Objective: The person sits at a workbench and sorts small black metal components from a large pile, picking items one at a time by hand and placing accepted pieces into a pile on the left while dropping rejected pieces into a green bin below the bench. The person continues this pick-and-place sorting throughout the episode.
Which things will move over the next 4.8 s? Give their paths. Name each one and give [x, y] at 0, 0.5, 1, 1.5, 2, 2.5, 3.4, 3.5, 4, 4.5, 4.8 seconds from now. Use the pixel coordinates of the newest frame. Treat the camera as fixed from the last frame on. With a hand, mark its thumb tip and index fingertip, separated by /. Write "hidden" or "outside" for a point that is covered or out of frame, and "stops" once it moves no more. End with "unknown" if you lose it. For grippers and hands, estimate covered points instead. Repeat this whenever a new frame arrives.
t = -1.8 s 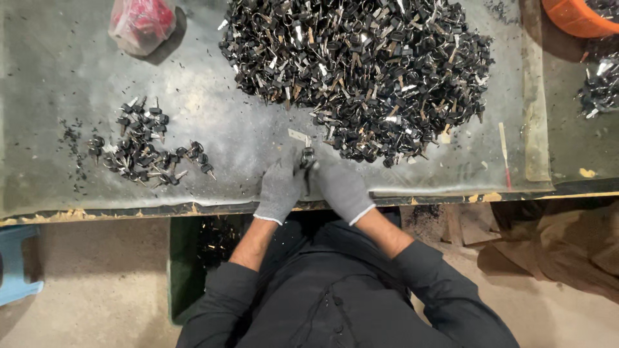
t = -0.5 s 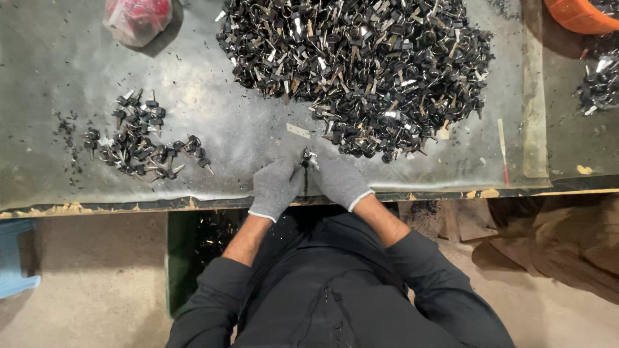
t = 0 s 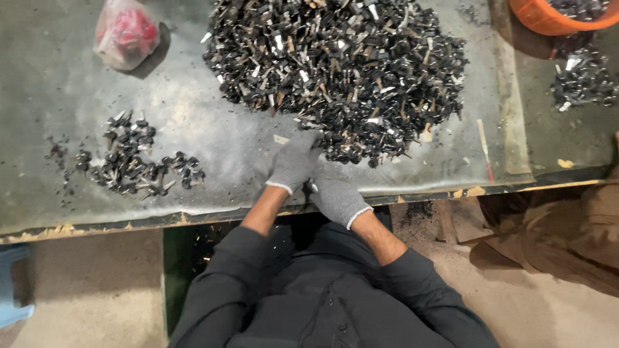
black-headed keys: hidden [303, 165] [303, 163] [299, 162] [301, 168] [301, 169] [294, 166] [294, 167] [300, 163] [220, 166] hidden
small metal trimming blade: [313, 187] [309, 176] [314, 168] [312, 172] [310, 176] [306, 173] [308, 176] [303, 173] [303, 174] [306, 176] [308, 178]
left hand: [323, 147]/[325, 136] [295, 178]/[293, 166] [293, 175]/[295, 168] [290, 178]/[299, 163] [292, 178]/[288, 177] [296, 178]/[291, 179] [290, 176]/[288, 166] [290, 177]/[290, 169] [291, 179]/[294, 171] [290, 143]/[289, 134] [309, 136]/[300, 135]
right hand: [313, 194]/[315, 178] [308, 184]/[314, 168] [305, 177]/[312, 168] [301, 177]/[309, 167] [315, 184]/[312, 162] [312, 177]/[316, 162] [310, 184]/[317, 179] [301, 184]/[306, 172] [311, 183]/[314, 170] [313, 188]/[310, 156] [311, 184]/[312, 165]

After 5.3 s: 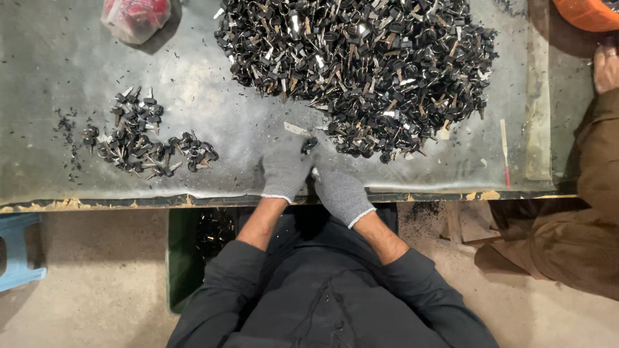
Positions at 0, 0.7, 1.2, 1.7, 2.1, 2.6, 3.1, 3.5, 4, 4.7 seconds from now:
black-headed keys: [309, 145] [306, 151] [310, 156] [311, 159] [316, 158] [314, 155] [315, 155] [316, 152] [313, 157] [312, 159]
small metal trimming blade: [315, 173] [313, 162] [317, 159] [324, 168] [317, 165] [318, 163] [315, 165] [310, 168] [314, 174] [316, 166]
left hand: [311, 152]/[305, 143] [302, 165]/[301, 156] [307, 164]/[305, 156] [306, 164]/[307, 149] [306, 167]/[304, 165] [305, 167]/[305, 163] [304, 169]/[306, 158] [299, 171]/[306, 156] [302, 173]/[297, 172] [304, 172]/[299, 173]
right hand: [318, 180]/[318, 158] [308, 173]/[318, 164] [328, 166]/[328, 154] [319, 172]/[315, 145] [323, 173]/[326, 167] [314, 175]/[317, 166] [316, 174]/[324, 165] [316, 176]/[322, 168] [316, 179]/[323, 171] [320, 173]/[321, 144]

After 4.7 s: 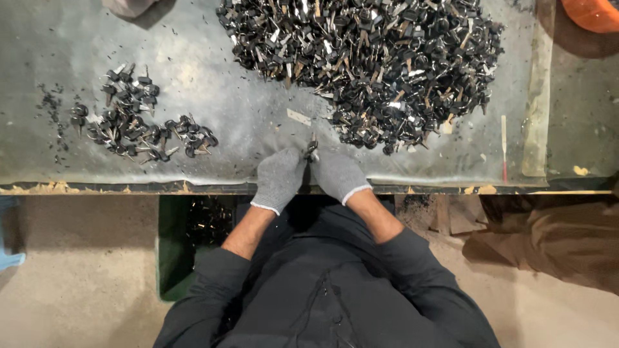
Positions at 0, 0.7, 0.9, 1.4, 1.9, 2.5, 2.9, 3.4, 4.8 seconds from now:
left hand: [303, 161]/[298, 162] [306, 152]/[301, 138] [304, 154]/[298, 142] [297, 153]/[302, 144] [297, 155]/[297, 142] [297, 156]/[300, 138] [295, 158]/[302, 141] [299, 159]/[292, 158] [303, 154]/[305, 145]
right hand: [319, 163]/[321, 133] [322, 163]/[333, 165] [318, 165]/[327, 157] [309, 162]/[317, 151] [313, 164]/[322, 154] [314, 159]/[320, 147] [313, 161]/[315, 153] [316, 164]/[321, 160] [316, 163]/[323, 148]

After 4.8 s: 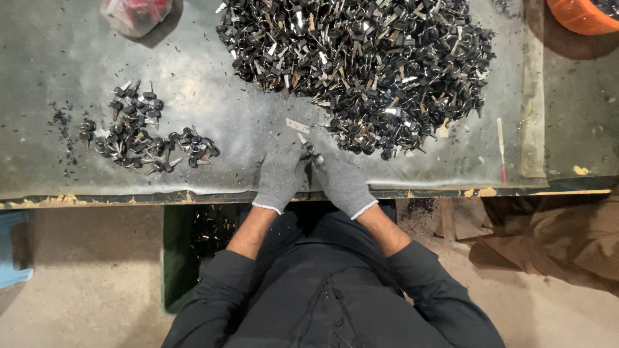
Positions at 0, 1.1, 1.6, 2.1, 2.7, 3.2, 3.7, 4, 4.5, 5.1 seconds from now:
black-headed keys: [308, 150] [311, 154] [294, 149] hidden hidden hidden hidden hidden hidden hidden
black-headed keys: hidden hidden hidden [324, 121] [310, 156] [312, 157] stops
small metal trimming blade: [318, 159] [311, 165] [315, 157] [348, 156] [321, 178] [319, 169] hidden hidden hidden hidden
left hand: [304, 163]/[305, 153] [301, 169]/[299, 167] [290, 157]/[287, 156] [338, 120]/[332, 112] [304, 161]/[306, 153] [307, 162]/[300, 145] [306, 160]/[309, 152] stops
right hand: [317, 170]/[323, 156] [318, 171]/[323, 166] [314, 166]/[318, 149] [338, 155]/[342, 152] [321, 185]/[322, 171] [318, 177]/[323, 164] [319, 168]/[324, 165] [328, 159]/[331, 154] [329, 172]/[331, 159] [324, 170]/[326, 156]

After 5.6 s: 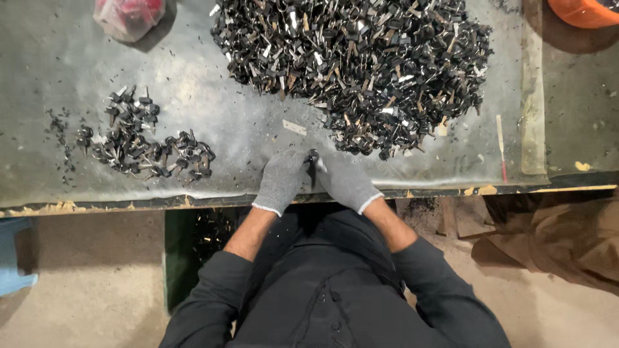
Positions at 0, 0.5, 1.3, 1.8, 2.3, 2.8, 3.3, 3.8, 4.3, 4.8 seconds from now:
black-headed keys: [312, 157] [313, 156] [313, 144] [307, 153] [310, 155] [300, 152] [307, 153] stops
small metal trimming blade: [321, 164] [316, 160] [314, 164] [312, 169] [315, 161] [303, 180] [317, 168] stops
left hand: [300, 164]/[307, 154] [305, 163]/[308, 156] [298, 165]/[308, 151] [300, 165]/[294, 167] [304, 166]/[297, 169] [303, 158]/[308, 140] [302, 168]/[294, 159] [298, 168]/[295, 161] [299, 168]/[297, 154] [294, 167]/[297, 150]
right hand: [320, 173]/[321, 156] [320, 168]/[326, 164] [307, 173]/[314, 164] [318, 173]/[321, 161] [314, 169]/[321, 164] [302, 190]/[307, 172] [312, 178]/[322, 167] [309, 175]/[314, 161] [310, 170]/[313, 145] [317, 170]/[325, 163]

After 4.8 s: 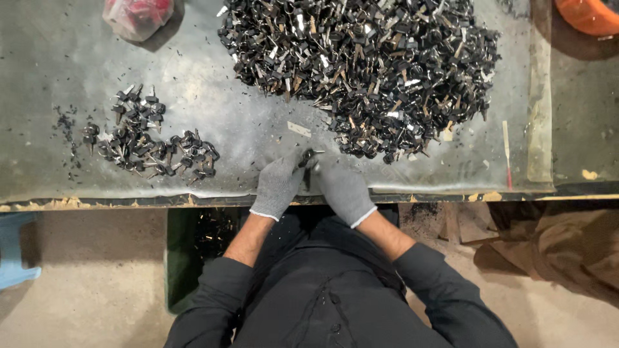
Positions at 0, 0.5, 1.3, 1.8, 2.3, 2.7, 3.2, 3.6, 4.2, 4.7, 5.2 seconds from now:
black-headed keys: [309, 155] [310, 158] [310, 159] [172, 105] stops
black-headed keys: hidden hidden hidden hidden [316, 150] [311, 153] [311, 152] [319, 149] [314, 165] [319, 156] [321, 155]
left hand: [298, 169]/[301, 152] [299, 173]/[300, 165] [302, 171]/[296, 172] [324, 127]/[329, 116] [307, 168]/[310, 156] [308, 169]/[311, 159] [309, 168]/[311, 160] [306, 168]/[315, 153] [309, 170]/[304, 170] [313, 170]/[304, 172] [316, 161]/[322, 147]
right hand: [321, 172]/[329, 165] [315, 175]/[320, 165] [315, 178]/[323, 172] [324, 183]/[330, 152] [318, 176]/[324, 161] [329, 173]/[335, 167] [321, 170]/[326, 157] [326, 174]/[328, 151] [323, 179]/[325, 169] [321, 173]/[328, 168] [326, 177]/[334, 175]

